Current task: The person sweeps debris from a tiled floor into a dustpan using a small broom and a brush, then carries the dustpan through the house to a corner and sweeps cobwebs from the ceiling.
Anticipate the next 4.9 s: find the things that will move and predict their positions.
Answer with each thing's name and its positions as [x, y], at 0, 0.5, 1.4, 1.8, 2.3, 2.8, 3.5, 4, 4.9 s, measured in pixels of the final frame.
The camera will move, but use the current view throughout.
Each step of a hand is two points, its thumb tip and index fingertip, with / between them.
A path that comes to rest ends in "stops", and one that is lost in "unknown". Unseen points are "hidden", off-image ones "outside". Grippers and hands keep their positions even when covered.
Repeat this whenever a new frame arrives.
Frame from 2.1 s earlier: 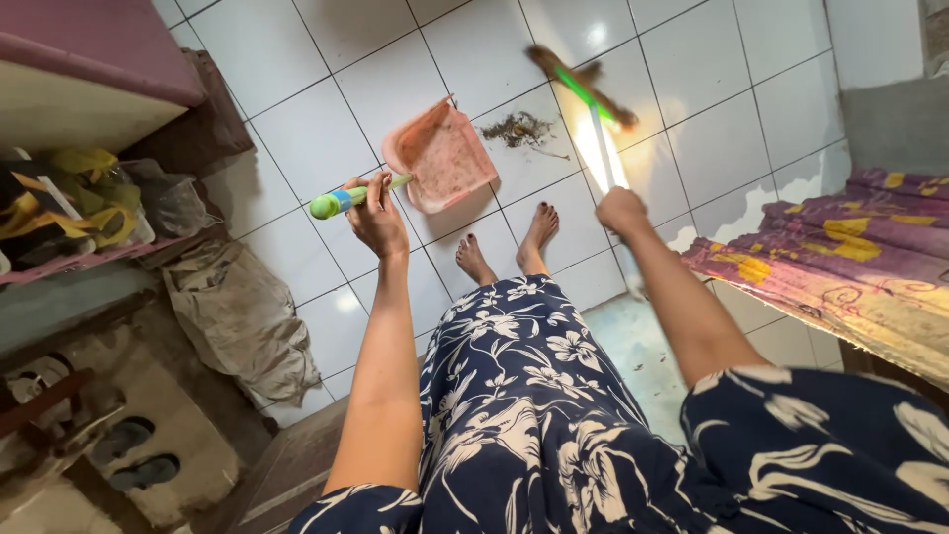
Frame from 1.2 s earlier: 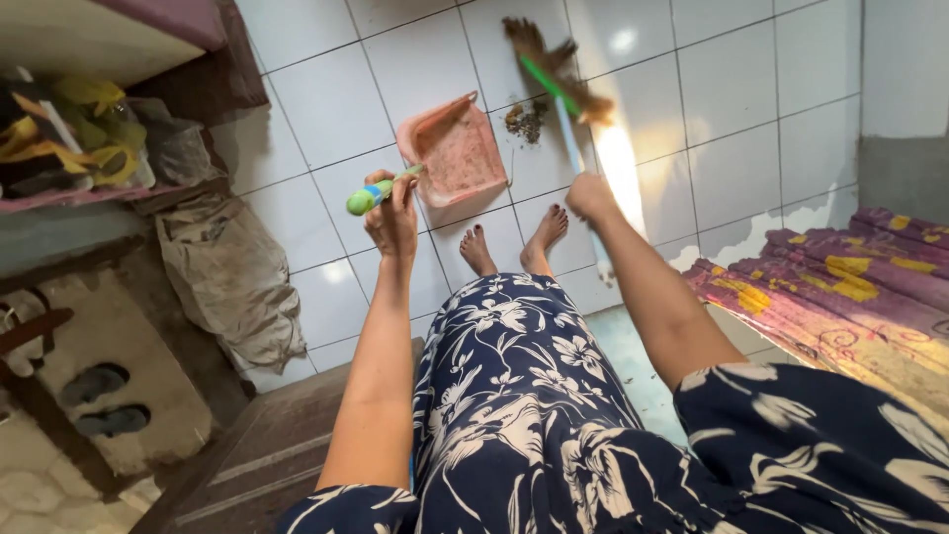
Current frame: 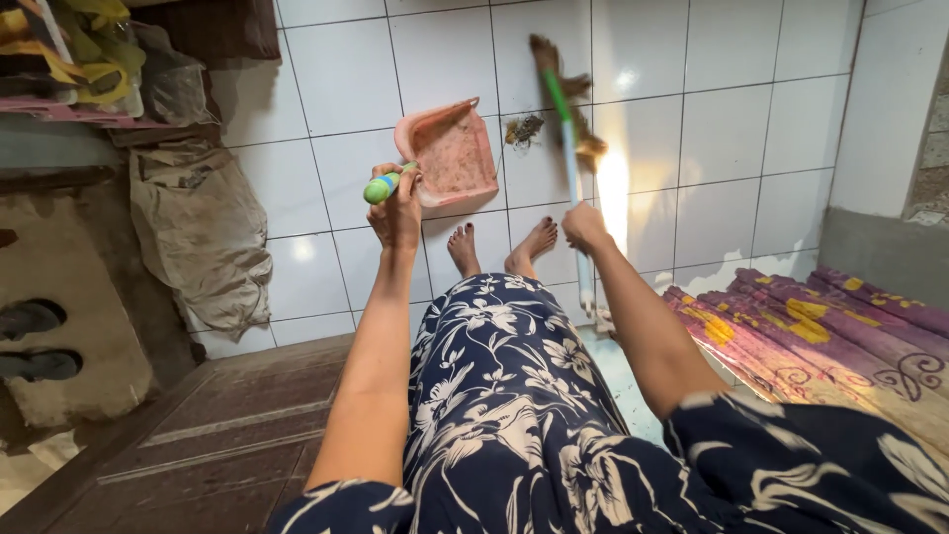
pink dustpan with green handle: [445, 159] [428, 168] [388, 191] [370, 201] [346, 220] [349, 215] [341, 247] [336, 264] [359, 328]
broom with green head and pale blue handle: [568, 126] [469, 159] [437, 166] [456, 92] [446, 168] [441, 163] [412, 173] [371, 209] [409, 210]
small pile of dirt and debris: [522, 131] [433, 160] [393, 177] [365, 197] [338, 216] [342, 211] [331, 252] [327, 267] [347, 344]
left hand: [416, 179]/[416, 169] [412, 183]/[411, 178] [368, 206]/[364, 201] [333, 233]/[330, 227] [310, 246]/[307, 241] [318, 259]/[314, 253] [312, 287]/[308, 281] [304, 306]/[300, 300] [329, 381]/[325, 377]
right hand: [567, 215]/[569, 230] [528, 256]/[528, 261] [490, 263]/[498, 264] [518, 201]/[530, 204] [536, 254]/[541, 241] [485, 241]/[495, 251] [507, 242]/[520, 249] [441, 253]/[458, 258] [482, 267]/[494, 262]

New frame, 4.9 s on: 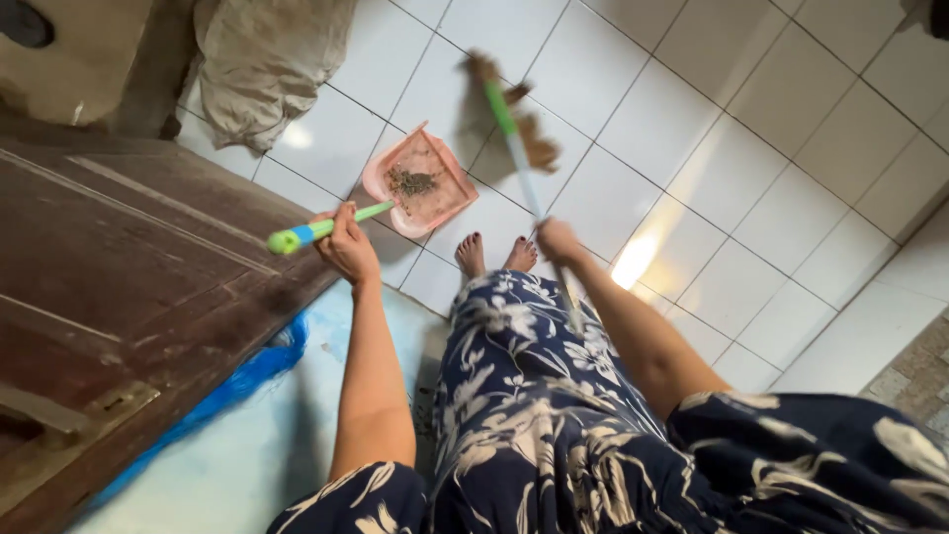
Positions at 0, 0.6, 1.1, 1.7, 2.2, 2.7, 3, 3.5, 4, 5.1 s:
pink dustpan with green handle: [414, 187] [390, 207] [385, 226] [408, 252] [409, 280] [409, 323] [418, 334] [460, 350] [490, 367] [562, 353]
broom with green head and pale blue handle: [512, 133] [474, 137] [418, 173] [556, 86] [434, 232] [417, 166] [472, 264] [491, 170] [518, 300] [602, 308]
small pile of dirt and debris: [414, 182] [390, 203] [387, 218] [404, 251] [408, 273] [404, 323] [416, 326] [455, 349] [487, 367] [564, 351]
left hand: [349, 211]/[350, 203] [340, 235]/[339, 229] [343, 270]/[341, 263] [360, 303]/[358, 300] [378, 332]/[374, 326] [399, 376]/[394, 375] [407, 383]/[402, 382] [446, 397]/[440, 395] [467, 407]/[462, 404] [542, 390]/[542, 385]
right hand: [531, 229]/[542, 233] [549, 241]/[560, 249] [498, 240]/[507, 247] [606, 182]/[621, 184] [539, 284]/[548, 285] [501, 214]/[502, 204] [575, 286]/[583, 274] [560, 228]/[571, 215] [646, 341]/[648, 327] [738, 375]/[731, 365]

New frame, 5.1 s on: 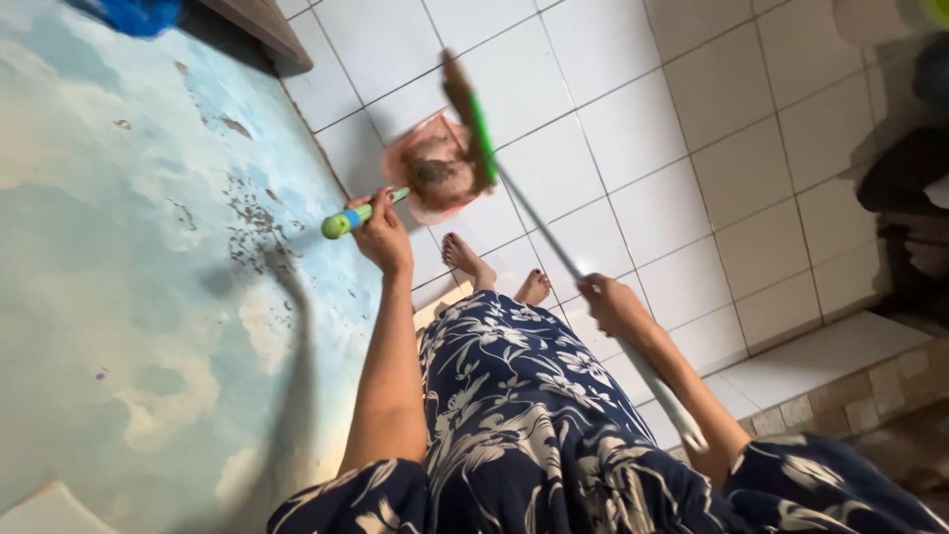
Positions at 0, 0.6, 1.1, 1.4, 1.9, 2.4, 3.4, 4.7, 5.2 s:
pink dustpan with green handle: [429, 172] [496, 245] [481, 280] [448, 305] [434, 307] [446, 324] [468, 393] [477, 456] [482, 492]
broom with green head and pale blue handle: [494, 163] [634, 203] [535, 248] [503, 165] [405, 190] [475, 188] [445, 285] [460, 315] [515, 425]
small pile of dirt and debris: [432, 171] [495, 239] [476, 281] [443, 303] [432, 307] [441, 322] [463, 396] [471, 461] [478, 497]
left hand: [386, 202]/[389, 191] [448, 262]/[452, 254] [422, 315]/[419, 309] [407, 353]/[402, 349] [407, 359]/[402, 359] [418, 367]/[411, 367] [461, 450]/[458, 445] [470, 521]/[467, 517] outside
right hand: [582, 290]/[581, 287] [635, 302]/[638, 288] [613, 365]/[617, 354] [572, 267]/[575, 258] [481, 240]/[475, 222] [575, 265]/[571, 236] [564, 302]/[540, 283] [564, 354]/[550, 330] [668, 473]/[655, 440]

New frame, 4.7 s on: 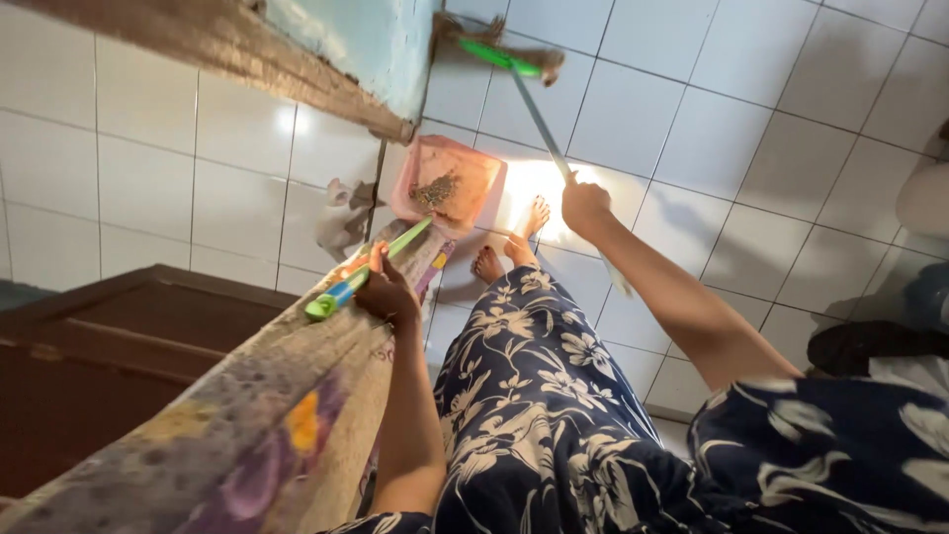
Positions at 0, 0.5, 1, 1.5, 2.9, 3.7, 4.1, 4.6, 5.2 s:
pink dustpan with green handle: [443, 191] [423, 224] [513, 181] [655, 84] [735, 30] outside outside outside outside
broom with green head and pale blue handle: [517, 79] [493, 210] [710, 109] [801, 37] [692, 165] outside outside outside outside
small pile of dirt and debris: [434, 191] [416, 225] [507, 179] [649, 81] [740, 25] outside outside outside outside
left hand: [382, 249]/[381, 245] [371, 283]/[369, 279] [446, 215]/[448, 207] [589, 92]/[592, 82] [691, 24]/[700, 18] outside outside outside outside
right hand: [574, 200]/[578, 171] [608, 344]/[614, 313] [723, 259]/[740, 257] [764, 130]/[770, 142] [638, 248]/[637, 267] [809, 208]/[788, 221] [859, 108]/[844, 143] outside/[945, 58] outside

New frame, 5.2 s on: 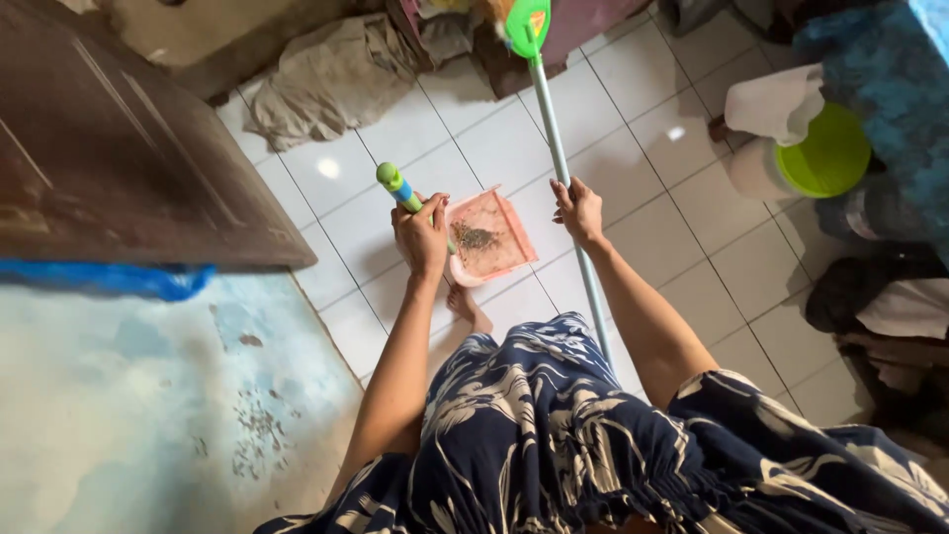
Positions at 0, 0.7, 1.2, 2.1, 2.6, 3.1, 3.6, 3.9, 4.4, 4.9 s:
pink dustpan with green handle: [482, 237] [432, 143] [442, 81] outside outside outside outside outside outside outside
broom with green head and pale blue handle: [535, 64] outside outside outside outside outside outside outside outside outside
small pile of dirt and debris: [474, 237] [425, 140] [439, 80] outside outside outside outside outside outside outside
left hand: [444, 204]/[442, 197] [389, 109]/[385, 103] [384, 39]/[380, 34] outside outside outside outside outside outside outside
right hand: [553, 181]/[560, 197] [528, 115]/[536, 95] [522, 53]/[534, 41] outside outside outside outside outside outside outside

